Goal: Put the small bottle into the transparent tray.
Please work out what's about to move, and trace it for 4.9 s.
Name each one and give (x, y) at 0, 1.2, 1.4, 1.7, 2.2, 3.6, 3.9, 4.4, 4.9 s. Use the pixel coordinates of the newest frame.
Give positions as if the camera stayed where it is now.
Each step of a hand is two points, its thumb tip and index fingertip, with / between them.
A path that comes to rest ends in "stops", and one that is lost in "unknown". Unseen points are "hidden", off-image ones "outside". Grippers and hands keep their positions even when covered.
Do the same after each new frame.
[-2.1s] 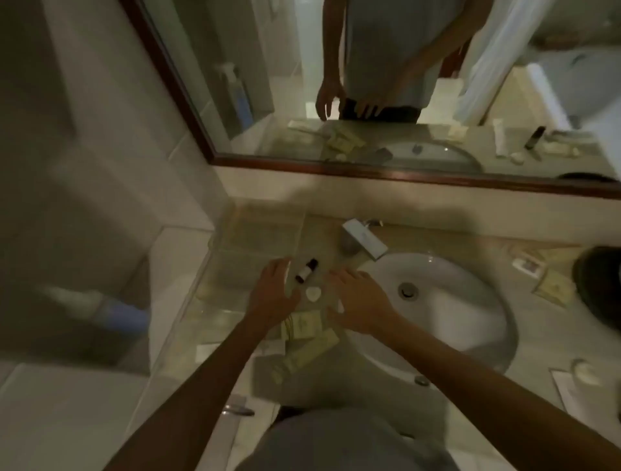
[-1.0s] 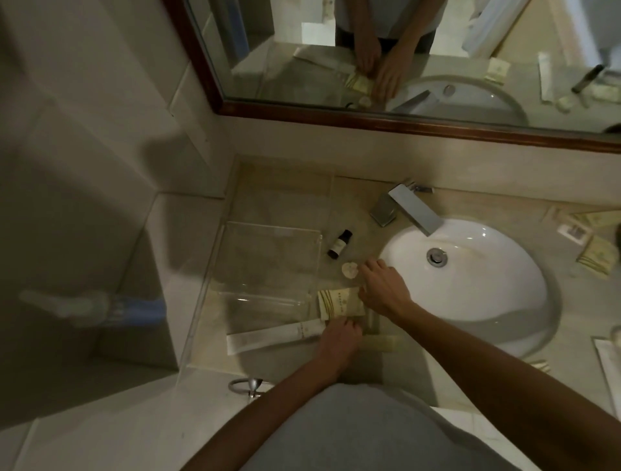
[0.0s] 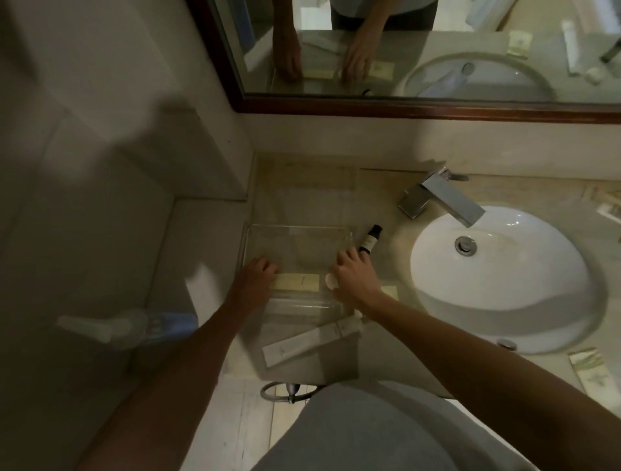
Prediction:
small dark bottle: (370, 240) (326, 239) stops
small dark bottle: hidden hidden hidden outside outside (396, 263) (371, 249) (331, 245) (326, 250)
small round white soap: outside outside outside outside outside (346, 258) (343, 263) (337, 264) (336, 265)
left hand: (265, 287)/(273, 279) (338, 282)/(336, 276) (341, 279)/(339, 270) (443, 291)/(449, 280) outside (349, 265)/(343, 254) (342, 259)/(340, 254) (339, 267)/(331, 263) (341, 265)/(326, 265)
right hand: (334, 288)/(335, 270) (332, 248)/(333, 243) (342, 248)/(341, 240) (470, 273)/(478, 289) outside (385, 264)/(391, 263) (366, 249)/(371, 248) (334, 252)/(337, 245) (337, 255)/(338, 249)

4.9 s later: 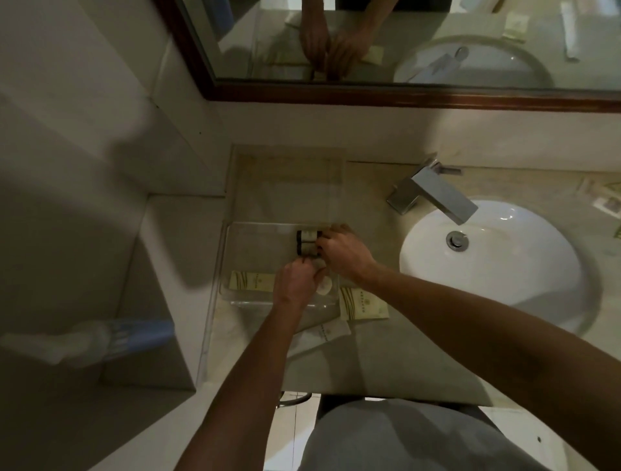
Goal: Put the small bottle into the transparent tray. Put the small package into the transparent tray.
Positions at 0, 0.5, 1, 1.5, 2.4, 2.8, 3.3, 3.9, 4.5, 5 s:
long yellow packet: outside outside outside outside outside outside outside (615, 195) (462, 273) (273, 247)
razor in translucent wrapper: outside outside outside outside outside outside outside outside (497, 281) (359, 287)
small clear-wrapped white pack: (607, 204) (607, 204) (607, 204) (605, 210) outside outside (620, 252) stops
left hand: (325, 265)/(310, 265) (361, 268)/(355, 247) (608, 281)/(601, 259) (599, 216)/(601, 202) (608, 258)/outside (612, 264)/outside outside (585, 196)/(582, 179) (430, 284)/(427, 263) (258, 265)/(256, 251)
right hand: (322, 255)/(322, 248) (372, 249)/(371, 241) outside outside outside outside outside outside (501, 296)/(506, 290) (365, 299)/(366, 288)

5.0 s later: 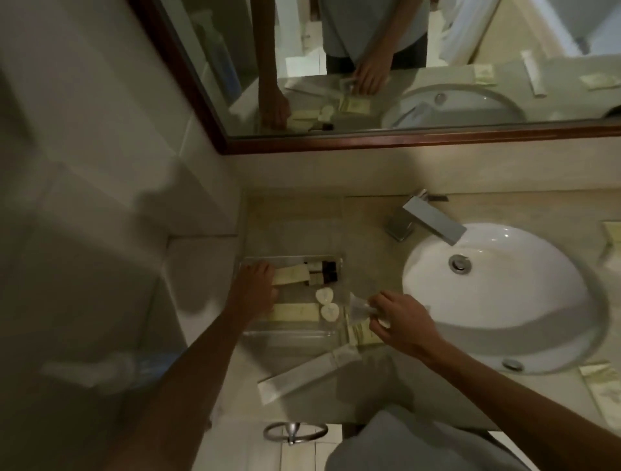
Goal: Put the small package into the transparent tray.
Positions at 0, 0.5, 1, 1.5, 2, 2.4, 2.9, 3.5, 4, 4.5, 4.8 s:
long yellow packet: (281, 276) (278, 294) (279, 297) (285, 296) stops
razor in translucent wrapper: (364, 310) (357, 307) (348, 300) (353, 295) (264, 272) (276, 276) stops
square yellow striped packet: (365, 331) (365, 331) (365, 331) (365, 331) (365, 331) (365, 331) (365, 331) (343, 303) (273, 305) stops
left hand: (269, 295)/(266, 282) (270, 306)/(275, 288) (279, 302)/(277, 283) (291, 289)/(286, 270) (266, 314)/(265, 305) (269, 297)/(268, 271) (304, 301)/(308, 280) (338, 318)/(341, 293) (264, 313)/(268, 298) (414, 310)/(435, 285) (540, 323)/(567, 300)
right hand: (371, 321)/(371, 310) (360, 318)/(360, 307) (351, 309)/(352, 298) (355, 304)/(356, 294) (267, 275)/(268, 256) (319, 294)/(314, 273) (388, 343)/(383, 309) (399, 339)/(395, 317) (349, 331)/(342, 303) (456, 317)/(456, 291) outside

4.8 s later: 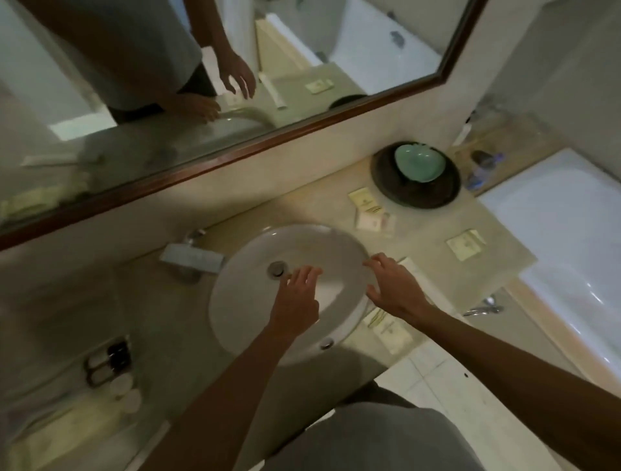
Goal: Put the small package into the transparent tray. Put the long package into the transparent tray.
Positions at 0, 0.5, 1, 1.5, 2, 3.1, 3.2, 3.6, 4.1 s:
square yellow striped packet: (366, 201) (366, 201) (369, 211) (368, 224) (395, 220) (403, 225) stops
square yellow striped packet: (466, 245) (466, 245) (466, 245) (466, 245) (442, 239) (428, 236) (425, 231) (431, 226) (404, 242)
small clear-wrapped white pack: (372, 221) (373, 220) (394, 240) (407, 238) stops
left hand: (308, 307)/(319, 277) (359, 228)/(358, 211) (361, 222)/(367, 196) (363, 224)/(366, 197) (384, 216)/(376, 202) (390, 229)/(395, 210) (389, 230)/(393, 208) (387, 239)/(386, 213) (383, 238)/(398, 205)
right hand: (367, 288)/(365, 266) (396, 249)/(396, 231) (390, 256)/(392, 236) (435, 244)/(437, 228) (435, 245)/(451, 226) (424, 243)/(441, 232) (421, 236)/(436, 226) (431, 231)/(445, 220) (406, 252)/(403, 236)

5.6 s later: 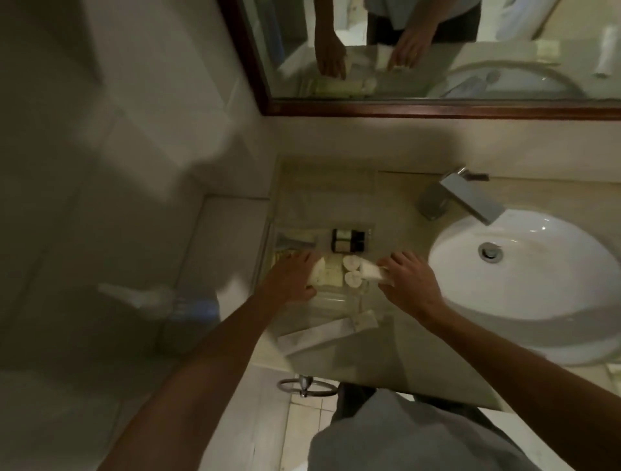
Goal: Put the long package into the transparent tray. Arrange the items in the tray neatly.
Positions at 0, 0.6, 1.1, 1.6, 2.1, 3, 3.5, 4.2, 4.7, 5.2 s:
square yellow striped packet: (316, 271) (335, 273) (329, 274) (331, 275) (330, 268) stops
square yellow striped packet: (614, 374) (614, 374) (614, 374) (614, 374) (614, 374) (618, 408) (416, 288) (296, 268) (296, 268) hidden
small clear-wrapped white pack: (372, 271) (358, 257) (304, 252) (302, 242) (300, 233) stops
long white package: (327, 333) (327, 333) (327, 333) (327, 333) (327, 333) (327, 333) (327, 333) (327, 333) (332, 305) (325, 277)
long white package: outside outside outside outside outside outside (474, 309) (335, 253) (323, 253) (323, 253)
left hand: (313, 293)/(317, 258) (327, 293)/(326, 244) (308, 263)/(301, 238) (312, 252)/(317, 221) (422, 295)/(434, 263) (588, 393)/outside (406, 295)/(409, 272) (306, 315)/(307, 286) (315, 315)/(318, 308) (306, 292)/(305, 266)
right hand: (382, 289)/(382, 270) (366, 273)/(370, 252) (326, 269)/(331, 237) (346, 272)/(348, 249) (477, 313)/(481, 293) outside (464, 315)/(469, 299) (331, 270)/(338, 237) (345, 298)/(345, 284) (336, 286)/(340, 262)

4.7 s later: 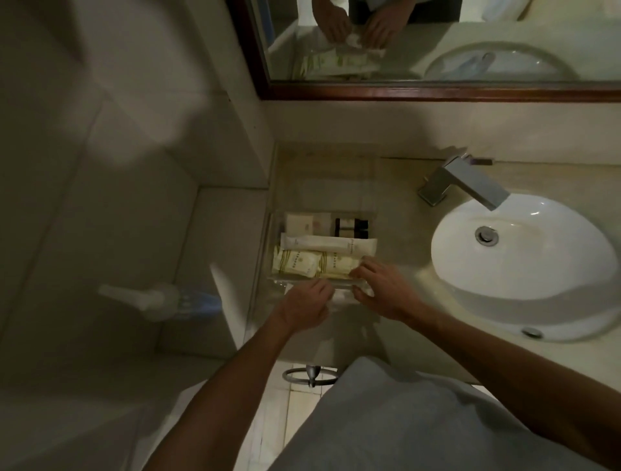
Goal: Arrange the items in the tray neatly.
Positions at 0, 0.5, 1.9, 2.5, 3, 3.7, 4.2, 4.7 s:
long white package: (336, 294) (327, 267) (320, 267) (318, 265) (315, 263) (321, 252) stops
long white package: (328, 245) (328, 245) (320, 240) (321, 239) (320, 238) (325, 229) stops
transparent tray: (323, 249) (323, 249) (323, 249) (323, 249) (323, 249) (323, 250) (327, 238) (328, 216)
left hand: (322, 306)/(325, 298) (311, 283)/(309, 257) (313, 265)/(305, 229) (322, 254)/(307, 222) (316, 272)/(299, 226) (301, 286)/(297, 229) (304, 276)/(299, 222) (299, 254)/(299, 220)
right hand: (352, 288)/(351, 274) (343, 276)/(345, 252) (340, 263)/(353, 234) (333, 264)/(346, 236) (337, 267)/(356, 235) (344, 293)/(363, 231) (345, 278)/(366, 217) (348, 255)/(361, 220)

